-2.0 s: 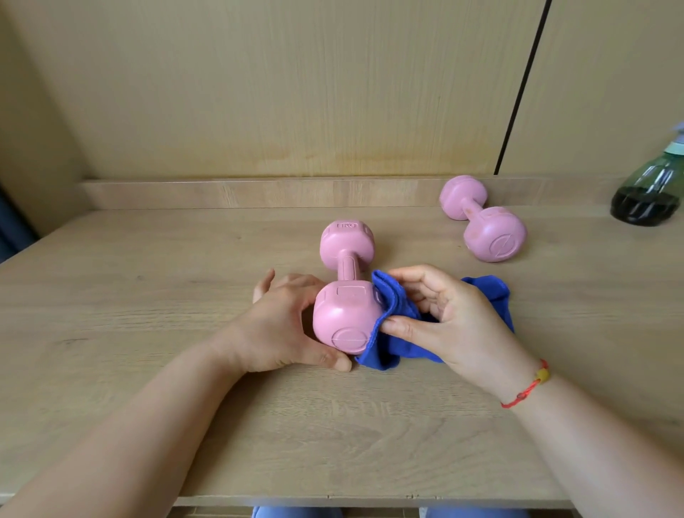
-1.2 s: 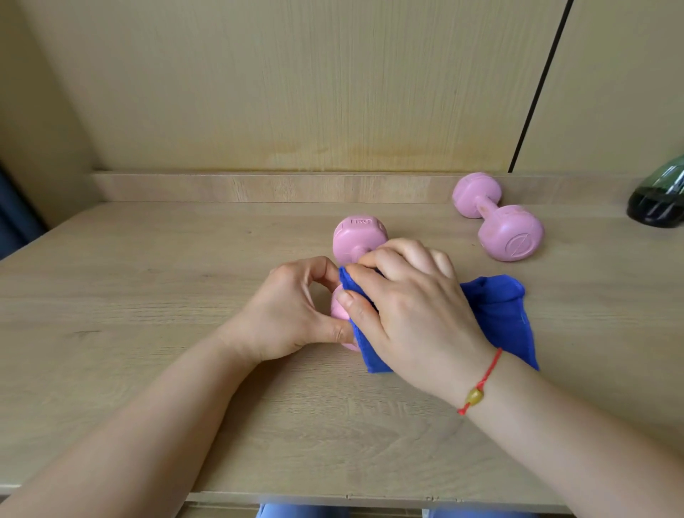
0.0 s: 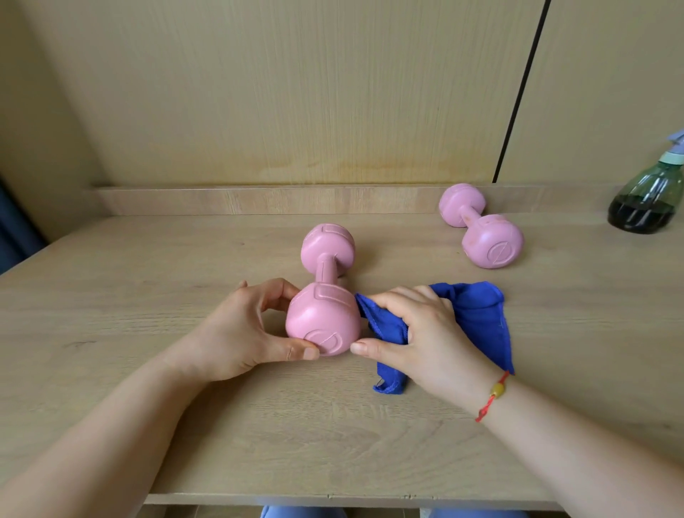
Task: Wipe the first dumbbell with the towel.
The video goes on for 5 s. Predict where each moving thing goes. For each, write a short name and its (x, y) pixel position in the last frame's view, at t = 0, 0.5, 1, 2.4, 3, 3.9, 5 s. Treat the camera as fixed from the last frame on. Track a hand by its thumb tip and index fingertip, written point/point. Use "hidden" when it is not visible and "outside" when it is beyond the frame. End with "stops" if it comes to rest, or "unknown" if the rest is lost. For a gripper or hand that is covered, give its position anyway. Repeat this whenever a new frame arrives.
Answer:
pink dumbbell: (326, 282) (349, 281) stops
blue towel: (449, 320) (435, 323) (423, 328) (434, 330) stops
left hand: (319, 357)/(310, 311) (357, 358)/(338, 311) (355, 337)/(332, 296) (358, 340)/(341, 297) (355, 356)/(344, 297) (357, 353)/(346, 298) (361, 353)/(348, 298)
right hand: (351, 346)/(357, 311) (376, 340)/(375, 286) (407, 309)/(398, 282) (398, 306)/(374, 280) (383, 293)/(352, 279) (393, 295)/(367, 284) (391, 290)/(360, 278)

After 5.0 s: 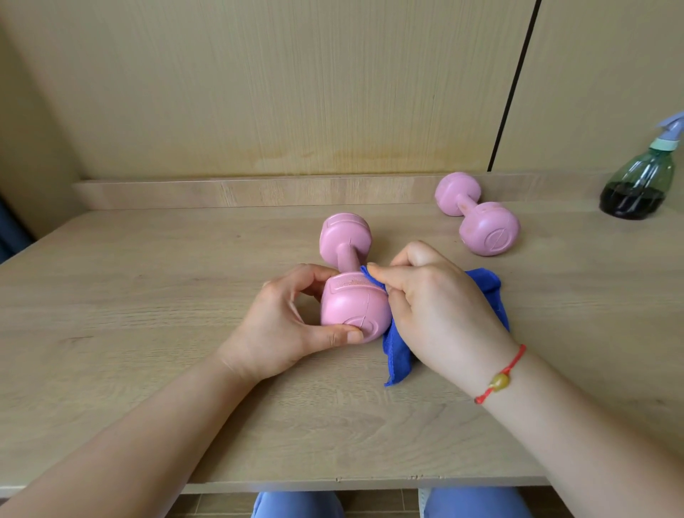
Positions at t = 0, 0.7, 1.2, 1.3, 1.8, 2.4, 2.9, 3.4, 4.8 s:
blue towel: (436, 317) (439, 317) (417, 310) (419, 310) (438, 297) (409, 301) (415, 306) (414, 304) (390, 296)
right hand: (392, 277)/(362, 266) (392, 305)/(379, 290) (396, 313)/(363, 250) (376, 320)/(376, 247) (434, 263)/(424, 265) (386, 275)/(397, 288) (404, 282)/(423, 299) (391, 281)/(394, 285) (358, 269)/(353, 268)

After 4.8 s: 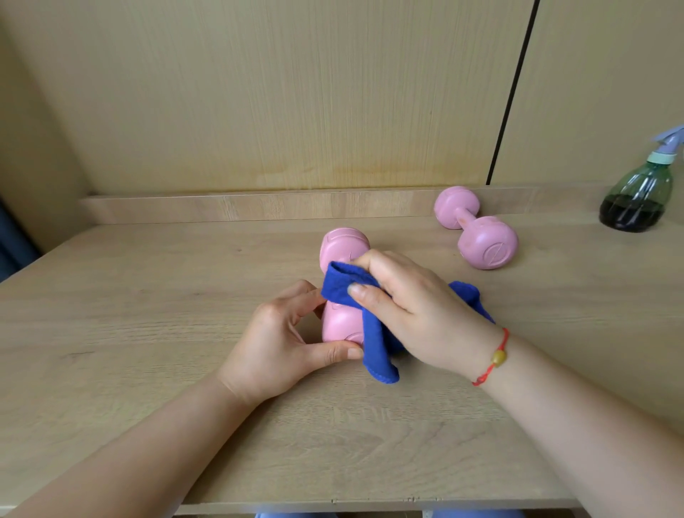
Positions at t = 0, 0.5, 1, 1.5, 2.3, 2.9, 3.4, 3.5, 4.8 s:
blue towel: (387, 313) (406, 325) (392, 321) (393, 314) (410, 319) (425, 334) (396, 312) (398, 313) (411, 329)
left hand: (363, 347)/(354, 297) (361, 357)/(354, 300) (361, 354)/(355, 298) (362, 354)/(352, 304) (359, 357)/(341, 307) (362, 354)/(340, 309) (359, 355)/(332, 310) (357, 354)/(332, 309) (344, 361)/(334, 307)
right hand: (354, 286)/(350, 284) (399, 297)/(385, 294) (367, 294)/(356, 282) (367, 283)/(381, 296) (375, 290)/(380, 301) (376, 320)/(358, 297) (364, 275)/(370, 291) (372, 281)/(375, 292) (370, 305)/(372, 318)

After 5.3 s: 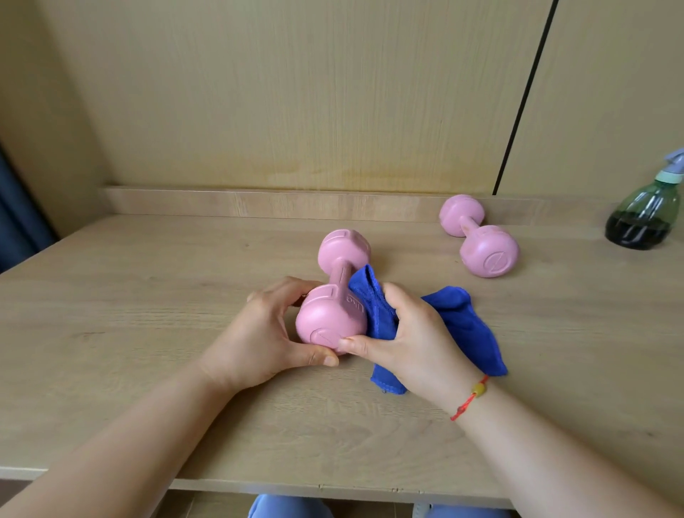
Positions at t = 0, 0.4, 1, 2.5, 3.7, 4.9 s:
pink dumbbell: (338, 285) (332, 286) (325, 285) (323, 283) (339, 285) (348, 253)
blue towel: (422, 326) (405, 318) (414, 332) (372, 325) (401, 331) (413, 305)
left hand: (345, 366)/(335, 293) (331, 343)/(331, 298) (332, 348)/(333, 296) (244, 253)/(298, 272) (349, 270)/(340, 278) (361, 254)/(358, 244)
right hand: (336, 340)/(355, 307) (336, 335)/(327, 288) (390, 367)/(343, 321) (306, 301)/(313, 283) (371, 325)/(357, 281) (419, 264)/(409, 254)

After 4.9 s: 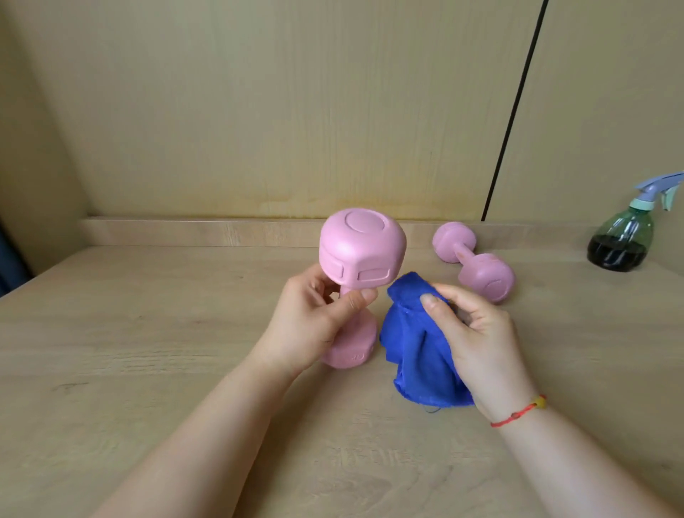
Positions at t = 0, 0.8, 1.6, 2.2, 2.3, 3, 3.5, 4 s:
pink dumbbell: (356, 290) (362, 286) (364, 289) (358, 286) (361, 286) (362, 263) (372, 271) (410, 267)
blue towel: (423, 342) (402, 301) (418, 307) (399, 310) (402, 311) (366, 309) (371, 324) (409, 321)
left hand: (370, 291)/(364, 280) (383, 292)/(381, 297) (382, 293)/(382, 287) (379, 303)/(378, 279) (371, 313)/(375, 276) (364, 344)/(357, 314) (365, 344)/(359, 319) (396, 336)/(380, 325)
right hand: (426, 298)/(417, 290) (349, 214)/(344, 243) (343, 208)/(354, 235) (342, 217)/(352, 227) (356, 206)/(364, 229) (365, 239)/(347, 251) (355, 241)/(353, 275) (413, 231)/(391, 253)

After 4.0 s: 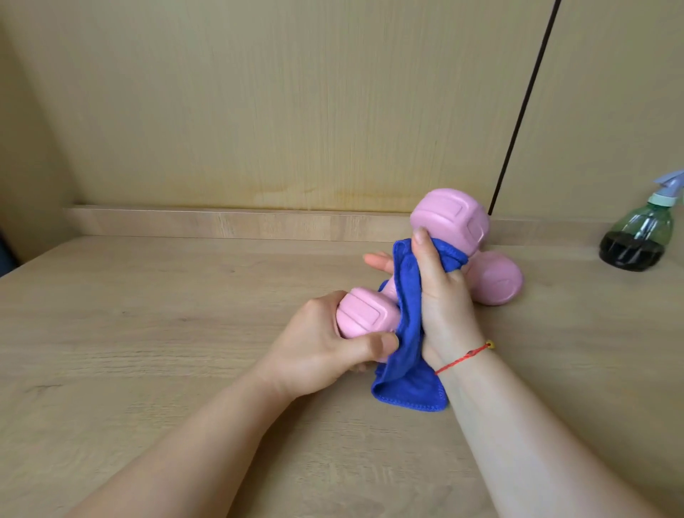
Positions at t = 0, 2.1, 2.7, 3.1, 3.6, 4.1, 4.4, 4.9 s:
pink dumbbell: (410, 267) (353, 309) (313, 281) (284, 276) (268, 277) (284, 278) (287, 284) (291, 271)
blue towel: (408, 326) (414, 376) (381, 362) (376, 346) (338, 345) (418, 339) (430, 364) (408, 346)
left hand: (393, 343)/(377, 328) (350, 263)/(361, 286) (296, 237)/(310, 240) (254, 235)/(297, 254) (240, 246)/(267, 264) (274, 241)/(289, 257) (281, 247)/(293, 265) (300, 251)/(300, 259)
right hand: (415, 227)/(390, 250) (347, 274)/(334, 298) (342, 270)/(327, 287) (380, 250)/(340, 267) (290, 318)/(288, 322) (375, 264)/(393, 287) (384, 337)/(399, 311) (394, 333)/(394, 309)

